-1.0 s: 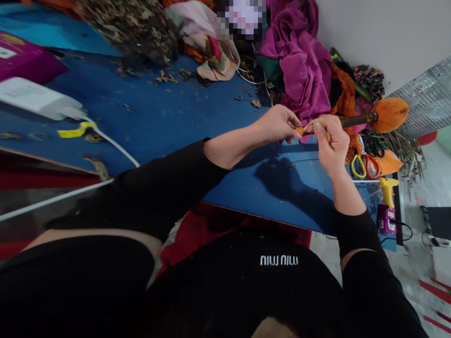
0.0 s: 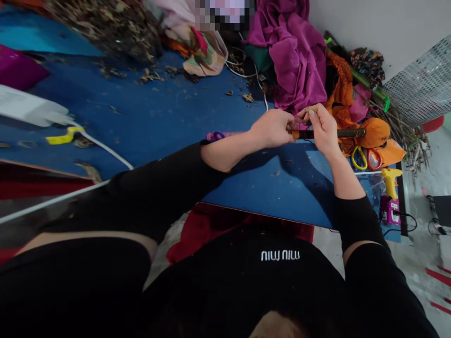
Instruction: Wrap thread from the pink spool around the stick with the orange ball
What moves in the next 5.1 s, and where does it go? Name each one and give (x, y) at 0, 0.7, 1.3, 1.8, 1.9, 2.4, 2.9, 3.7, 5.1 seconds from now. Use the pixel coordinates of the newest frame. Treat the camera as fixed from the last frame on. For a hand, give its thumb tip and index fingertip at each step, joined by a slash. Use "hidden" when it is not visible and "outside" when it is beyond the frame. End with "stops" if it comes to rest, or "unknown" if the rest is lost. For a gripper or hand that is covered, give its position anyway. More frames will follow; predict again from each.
thread-wrapped stick with orange ball: (304, 134) (305, 133) (279, 100) (293, 107) (296, 104) (298, 108) (302, 108) (306, 114) (305, 135)
thin dark thread: (304, 115) (304, 114) (366, 110) (301, 141) (303, 141) (309, 137) (311, 137) (307, 121) (306, 114)
left hand: (292, 141)/(296, 132) (290, 135)/(298, 130) (269, 105)/(272, 94) (279, 112)/(282, 106) (279, 111)/(283, 104) (279, 117)/(286, 108) (286, 116)/(290, 112) (296, 127)/(299, 115) (292, 140)/(295, 134)
right hand: (305, 108)/(304, 120) (304, 108)/(305, 122) (410, 107)/(404, 119) (364, 114)/(362, 115) (364, 110)/(363, 109) (383, 89)/(372, 94) (320, 113)/(327, 98) (312, 111)/(306, 126) (307, 107)/(305, 121)

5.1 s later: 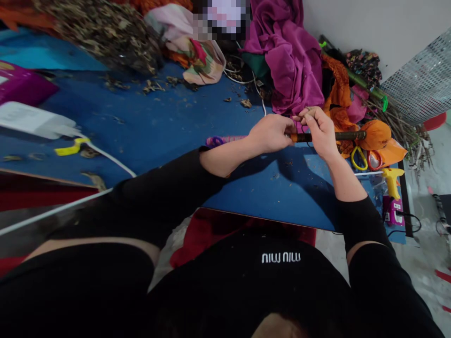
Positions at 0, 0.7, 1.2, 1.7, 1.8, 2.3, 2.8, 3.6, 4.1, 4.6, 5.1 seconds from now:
thread-wrapped stick with orange ball: (303, 137) (304, 135) (293, 117) (297, 116) (301, 114) (304, 105) (304, 123) (306, 130) (305, 135) (307, 141) (307, 139)
thin dark thread: (303, 116) (304, 117) (356, 112) (291, 145) (300, 139) (300, 117) (304, 127) (313, 120) (310, 116) stops
left hand: (291, 143)/(293, 136) (289, 137)/(296, 132) (277, 118)/(287, 110) (283, 123)/(293, 115) (288, 123)/(296, 115) (293, 120)/(297, 113) (296, 133)/(301, 124) (295, 137)/(300, 130) (294, 141)/(300, 135) (291, 142)/(298, 138) (291, 140)/(301, 133)
right hand: (303, 110)/(303, 124) (304, 110)/(306, 124) (383, 112)/(385, 118) (368, 117)/(362, 121) (354, 115)/(354, 118) (304, 120)/(301, 132) (308, 110)/(308, 130) (315, 105)/(311, 122) (316, 107)/(307, 119) (307, 108)/(304, 120) (311, 107)/(309, 122)

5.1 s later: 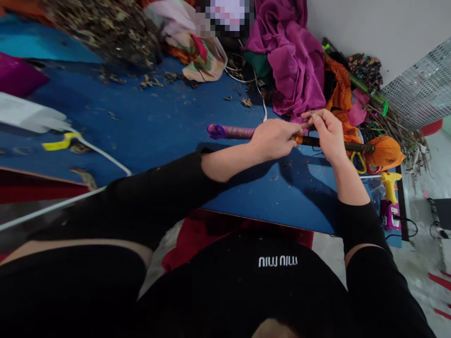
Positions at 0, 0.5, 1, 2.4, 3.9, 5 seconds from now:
thread-wrapped stick with orange ball: (307, 141) (286, 108) (293, 114) (304, 128) (305, 134) (303, 118)
thin dark thread: (309, 117) (379, 113) (295, 143) (307, 129) (318, 115) hidden
left hand: (291, 142)/(301, 135) (274, 112)/(279, 105) (281, 120)/(286, 113) (296, 136)/(297, 133) (290, 136)/(295, 131) (289, 126)/(295, 117)
right hand: (312, 110)/(310, 124) (398, 117)/(401, 121) (364, 122)/(363, 122) (312, 116)/(307, 132) (322, 106)/(320, 121) unknown

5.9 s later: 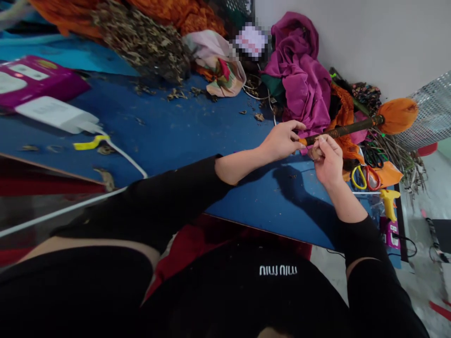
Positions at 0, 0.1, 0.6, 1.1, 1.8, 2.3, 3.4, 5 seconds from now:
thread-wrapped stick with orange ball: (311, 140) (311, 140) (313, 142) (315, 141) (313, 132) (311, 145) (313, 156) (313, 139)
thin dark thread: (315, 145) (315, 145) (313, 156) (316, 158) (317, 146) (333, 139) (316, 136) (306, 165)
left hand: (302, 148)/(307, 132) (301, 148)/(306, 130) (300, 147)/(306, 125) (306, 151)/(303, 142) (300, 141)/(303, 135) (300, 150)/(304, 149) (300, 156)/(306, 144) (299, 145)/(304, 139)
right hand: (319, 133)/(317, 147) (318, 134)/(318, 147) (324, 129)/(323, 147) (329, 124)/(328, 147) (326, 132)/(321, 142) (337, 140)/(326, 139) (318, 134)/(308, 134) (345, 140)/(347, 142)

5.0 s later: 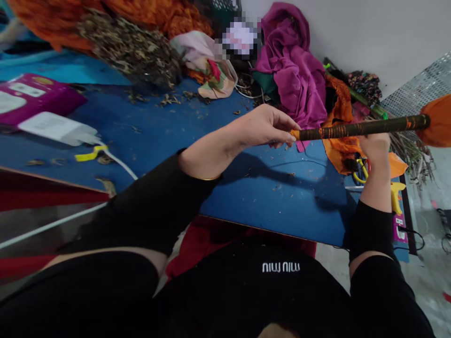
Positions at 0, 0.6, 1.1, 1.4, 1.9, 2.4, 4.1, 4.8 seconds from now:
thread-wrapped stick with orange ball: (309, 134) (312, 126) (310, 137) (306, 139) (308, 146) (309, 148) (311, 126) (310, 132)
thin dark thread: (307, 161) (306, 138) (310, 143) (310, 136) (311, 132) (311, 132) (317, 147) (308, 143)
right hand: (344, 133)/(347, 135) (315, 141)/(307, 151) (315, 134)/(310, 149) (316, 135)/(309, 144) (317, 130)/(306, 135) (312, 130)/(303, 136) (343, 133)/(342, 129) (315, 140)/(306, 149)

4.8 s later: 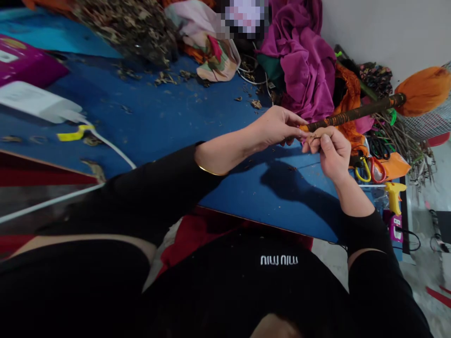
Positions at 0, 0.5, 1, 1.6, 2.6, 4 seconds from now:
thread-wrapped stick with orange ball: (316, 126) (314, 131) (310, 133) (309, 141) (309, 127) (312, 145)
thin dark thread: (314, 137) (315, 140) (320, 129) (320, 124) (319, 137) (316, 125)
left hand: (304, 134)/(310, 131) (303, 139)/(307, 135) (300, 140)/(304, 137) (295, 142)/(303, 137) (298, 136)/(302, 136) (298, 147)/(302, 140)
right hand: (323, 134)/(311, 143) (321, 132)/(314, 147) (326, 127)/(317, 139) (325, 122)/(315, 128) (335, 124)/(326, 135) (319, 121)/(312, 128)

